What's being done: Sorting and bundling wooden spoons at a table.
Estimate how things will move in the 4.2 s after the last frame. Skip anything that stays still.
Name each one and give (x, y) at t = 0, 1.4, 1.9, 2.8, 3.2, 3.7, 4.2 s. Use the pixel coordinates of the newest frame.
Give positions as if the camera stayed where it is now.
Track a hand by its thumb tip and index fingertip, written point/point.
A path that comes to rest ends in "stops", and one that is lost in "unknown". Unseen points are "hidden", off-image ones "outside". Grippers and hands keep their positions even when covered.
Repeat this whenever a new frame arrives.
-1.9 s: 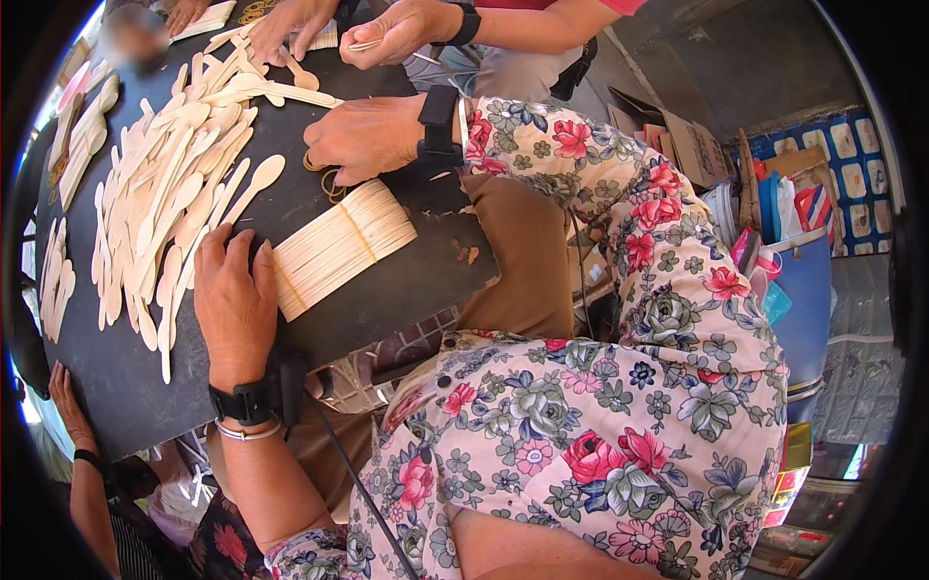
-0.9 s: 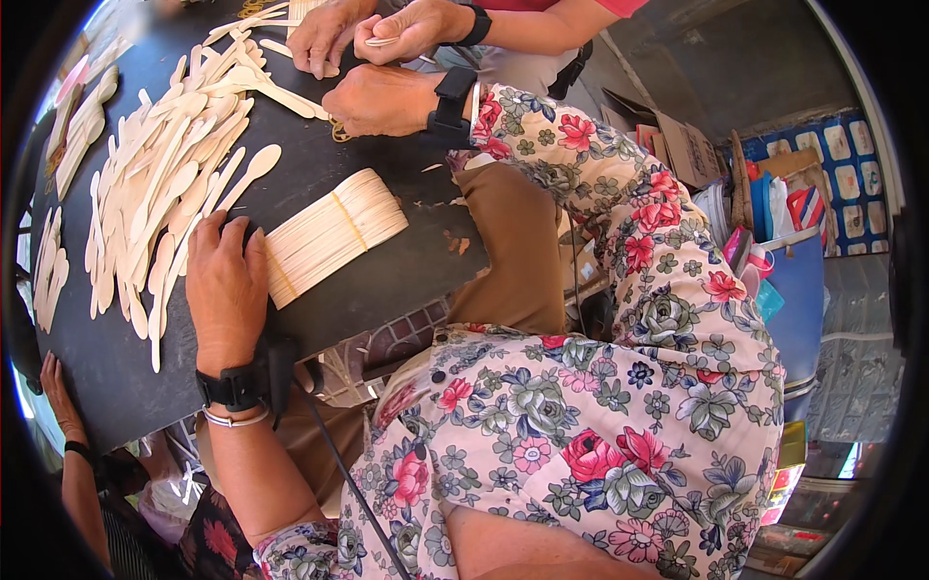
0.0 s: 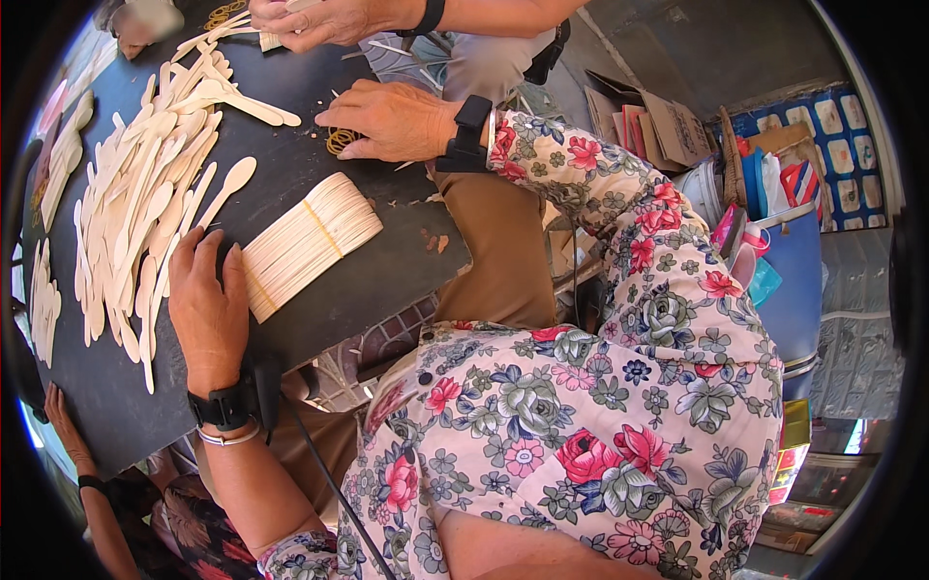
banded bundle of wooden spoons: (309, 245) (279, 172) (345, 81) stops
clump of yellow rubber bands: (343, 141) hidden (363, 134) stops
small bunch of loose wooden spoons: hidden hidden hidden hidden (171, 261) (196, 211) (163, 299)
left hand: (230, 255)/(218, 237) (246, 256)/(197, 197) (224, 250)/(199, 221) (115, 284)/(119, 265) (175, 260)/(159, 238) (212, 230)/(213, 237) (124, 253)/(139, 232)
right hand: (348, 153)/(330, 127) (341, 182)/(300, 121) (372, 117)/(379, 64) (261, 189)/(269, 177) (263, 195)/(262, 184) (205, 165)/(210, 176) (187, 193)/(205, 163)

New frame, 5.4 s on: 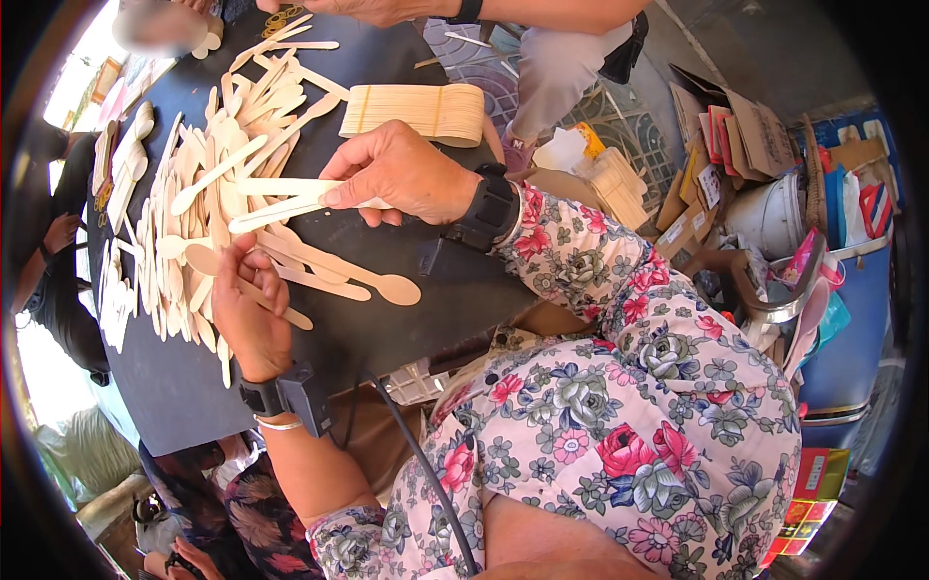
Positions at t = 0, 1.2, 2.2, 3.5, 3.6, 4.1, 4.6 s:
small bunch of loose wooden spoons: (244, 283) (347, 250) (325, 260) (330, 263) (326, 270) (340, 266) (341, 279)
left hand: (220, 250)/(251, 238) (315, 237)/(369, 254) (315, 246)/(340, 247) (304, 242)/(335, 253) (299, 250)/(334, 260) (313, 237)/(354, 262) (294, 239)/(357, 266)
right hand: (329, 202)/(328, 197) (348, 228)/(320, 200) (330, 213)/(306, 195) (329, 210)/(323, 201) (318, 209)/(314, 205) (335, 200)/(338, 198) (333, 214)/(322, 205)

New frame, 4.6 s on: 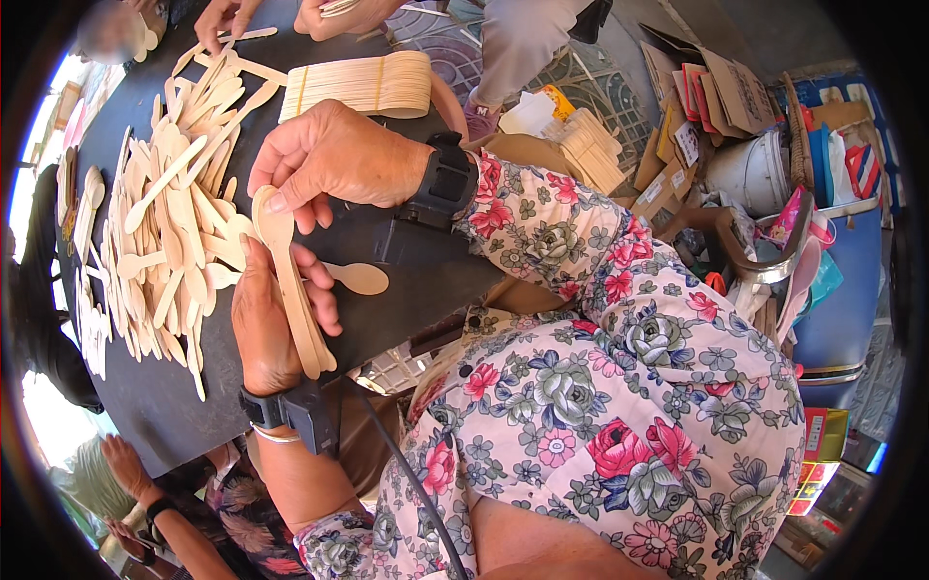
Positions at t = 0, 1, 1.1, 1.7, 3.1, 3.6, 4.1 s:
small bunch of loose wooden spoons: (292, 278) (290, 284) (289, 284) (294, 280) (324, 257) (244, 240) (223, 255)
left hand: (238, 241)/(309, 261) (249, 248)/(309, 266) (246, 248)/(309, 264) (246, 241)/(307, 246) (333, 266)/(319, 253) (264, 239)/(273, 234) (231, 238)/(261, 248)
right hand: (273, 208)/(262, 200) (275, 229)/(269, 218) (274, 228)/(269, 218) (273, 226)/(268, 219) (325, 254)/(311, 240) (471, 6)/outside (456, 6)/outside

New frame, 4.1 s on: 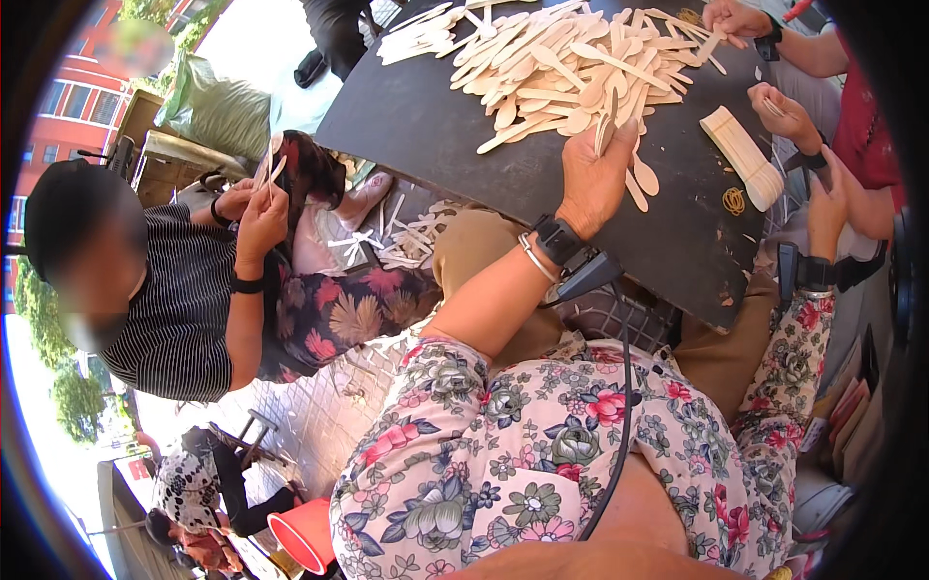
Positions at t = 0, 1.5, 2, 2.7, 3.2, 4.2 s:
small bunch of loose wooden spoons: (607, 128) (241, 365) (567, 126) (595, 146) (593, 146) hidden
left hand: (629, 128)/(630, 157) (210, 360)/(231, 360) (573, 86)/(579, 128) (597, 102)/(603, 115) (598, 118)/(598, 147) (420, 111)/(417, 110)
right hand: (816, 175)/(822, 144) (810, 173)/(823, 155) (785, 171)/(802, 152) unknown

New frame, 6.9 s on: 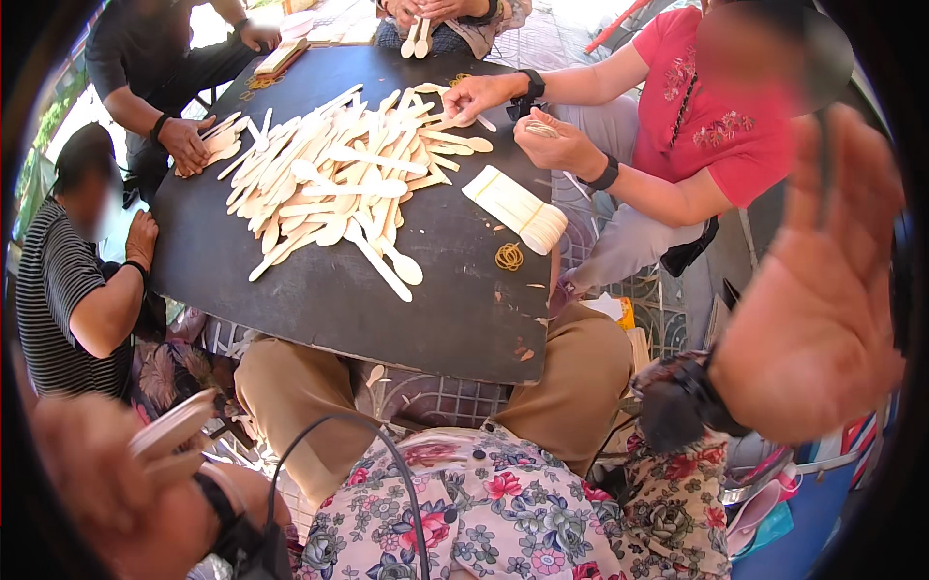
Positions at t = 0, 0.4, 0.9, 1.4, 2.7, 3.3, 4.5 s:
small bunch of loose wooden spoons: (167, 435) (294, 223) (302, 240) (324, 246) (318, 252) (343, 267) (342, 246)
single wooden spoon: (396, 260) (396, 260) (389, 246) (440, 197) hidden hidden hidden
single wooden spoon: (377, 262) (377, 262) (377, 262) (377, 262) (378, 251) (387, 244) hidden
right hand: (875, 296)/(837, 130) (421, 258)/(436, 246) (424, 268)/(431, 263) (458, 236)/(450, 236) (405, 280)/(418, 274) (419, 287)/(423, 277) (413, 211)/(408, 208)

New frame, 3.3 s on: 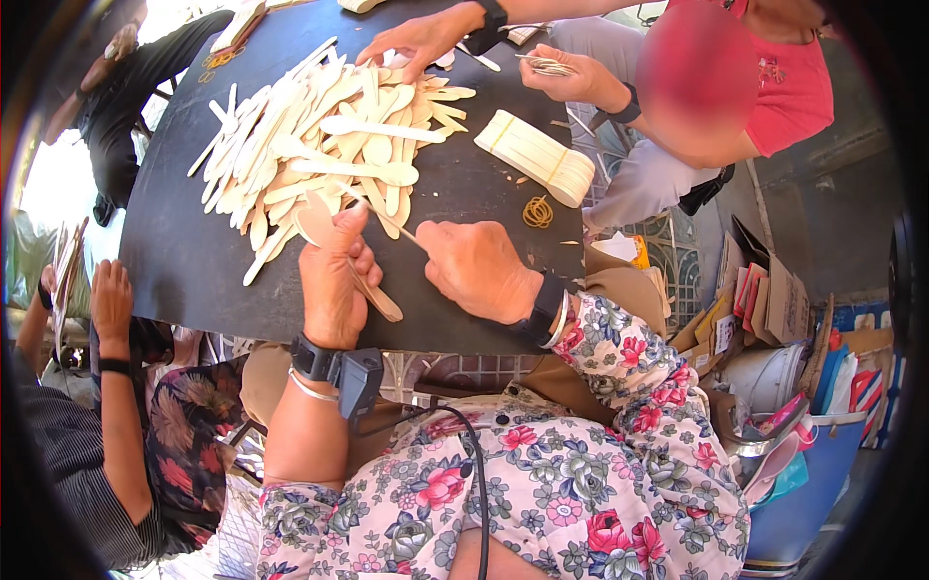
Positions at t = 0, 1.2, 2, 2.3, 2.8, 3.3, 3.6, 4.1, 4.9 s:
small bunch of loose wooden spoons: (343, 255) (338, 233) (321, 240) (322, 239) (364, 236) (360, 244) (332, 229) (344, 235) (378, 241)
single wooden spoon: hidden hidden (415, 240) (394, 229) (376, 209) hidden hidden hidden hidden
single wooden spoon: hidden hidden hidden hidden hidden hidden (407, 233) (433, 172) (400, 242)
left hand: (356, 208)/(359, 220) (348, 197)/(362, 210) (321, 201)/(330, 216) (330, 204)/(337, 219) (383, 212)/(389, 211) (346, 201)/(369, 224) (339, 199)/(354, 221) (353, 206)/(364, 228) (387, 224)/(402, 226)
right hand: (434, 264)/(437, 253) (416, 178)/(410, 175) (453, 208)/(445, 199) (444, 201)/(444, 197) (403, 226)/(411, 218) (448, 170)/(453, 165) (438, 214)/(451, 199) (467, 240)/(462, 222) (434, 280)/(429, 265)

